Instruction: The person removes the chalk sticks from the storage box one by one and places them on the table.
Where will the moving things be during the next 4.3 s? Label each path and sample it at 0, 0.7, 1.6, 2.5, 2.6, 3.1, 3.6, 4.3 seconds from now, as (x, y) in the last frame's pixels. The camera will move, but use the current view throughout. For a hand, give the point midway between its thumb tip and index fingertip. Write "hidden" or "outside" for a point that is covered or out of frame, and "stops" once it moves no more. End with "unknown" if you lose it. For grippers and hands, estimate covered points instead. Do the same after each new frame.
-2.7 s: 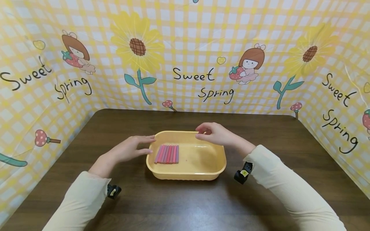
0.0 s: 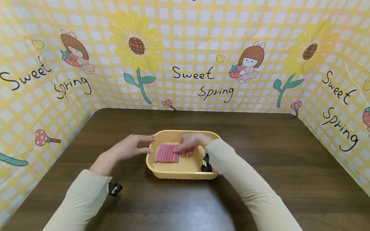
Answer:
purple chalk stick: (177, 153) (177, 153) (179, 152) (181, 146) (182, 145) (188, 143) (194, 143) (207, 142)
right hand: (172, 152) (173, 153) (173, 151) (176, 145) (177, 145) (182, 142) (189, 143) (201, 142)

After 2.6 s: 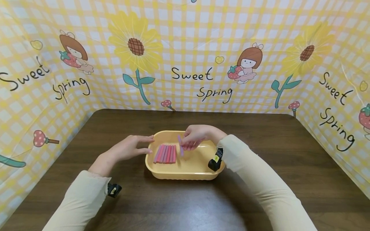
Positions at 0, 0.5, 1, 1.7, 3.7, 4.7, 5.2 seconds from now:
purple chalk stick: (181, 146) (187, 144) (194, 143) (206, 142) (235, 145) (232, 149) (231, 149)
right hand: (176, 145) (182, 143) (188, 144) (200, 143) (229, 145) (226, 150) (226, 150)

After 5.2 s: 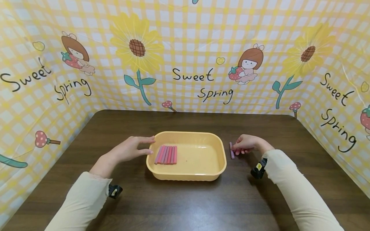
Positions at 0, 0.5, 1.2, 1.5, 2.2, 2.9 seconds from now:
right hand: (227, 150) (227, 145) (216, 136) (211, 136) (196, 138) (188, 139)

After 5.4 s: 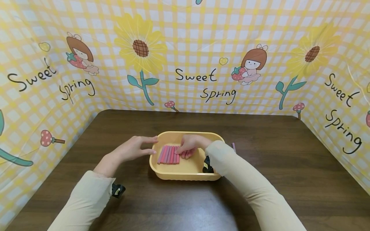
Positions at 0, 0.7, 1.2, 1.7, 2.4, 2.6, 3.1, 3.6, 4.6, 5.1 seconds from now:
bright pink chalk stick: (178, 155) (181, 153) (186, 149) (189, 147) (199, 144) (202, 144) (210, 143) (220, 141) (234, 144) (238, 147)
right hand: (173, 154) (176, 152) (180, 148) (183, 146) (192, 144) (195, 143) (204, 142) (213, 141) (228, 143) (232, 146)

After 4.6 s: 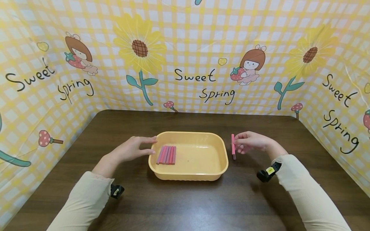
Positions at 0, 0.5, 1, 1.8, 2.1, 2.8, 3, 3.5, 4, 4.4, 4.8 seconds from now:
right hand: (227, 143) (231, 146) (230, 149) (230, 150) (231, 149) (223, 139) (218, 137) (207, 138) (196, 138) (187, 139) (182, 141)

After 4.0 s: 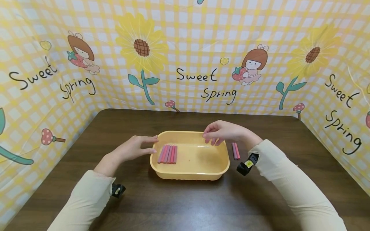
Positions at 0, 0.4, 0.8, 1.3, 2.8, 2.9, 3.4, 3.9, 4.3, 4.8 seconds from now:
dusty pink chalk stick: (176, 154) (176, 154) (176, 154) (176, 154) (176, 154) (176, 154) (176, 154) (176, 154) (178, 153) (182, 148)
right hand: (197, 137) (188, 139) (183, 140) (179, 143) (172, 152) (172, 152) (171, 153) (172, 153) (173, 152) (176, 147)

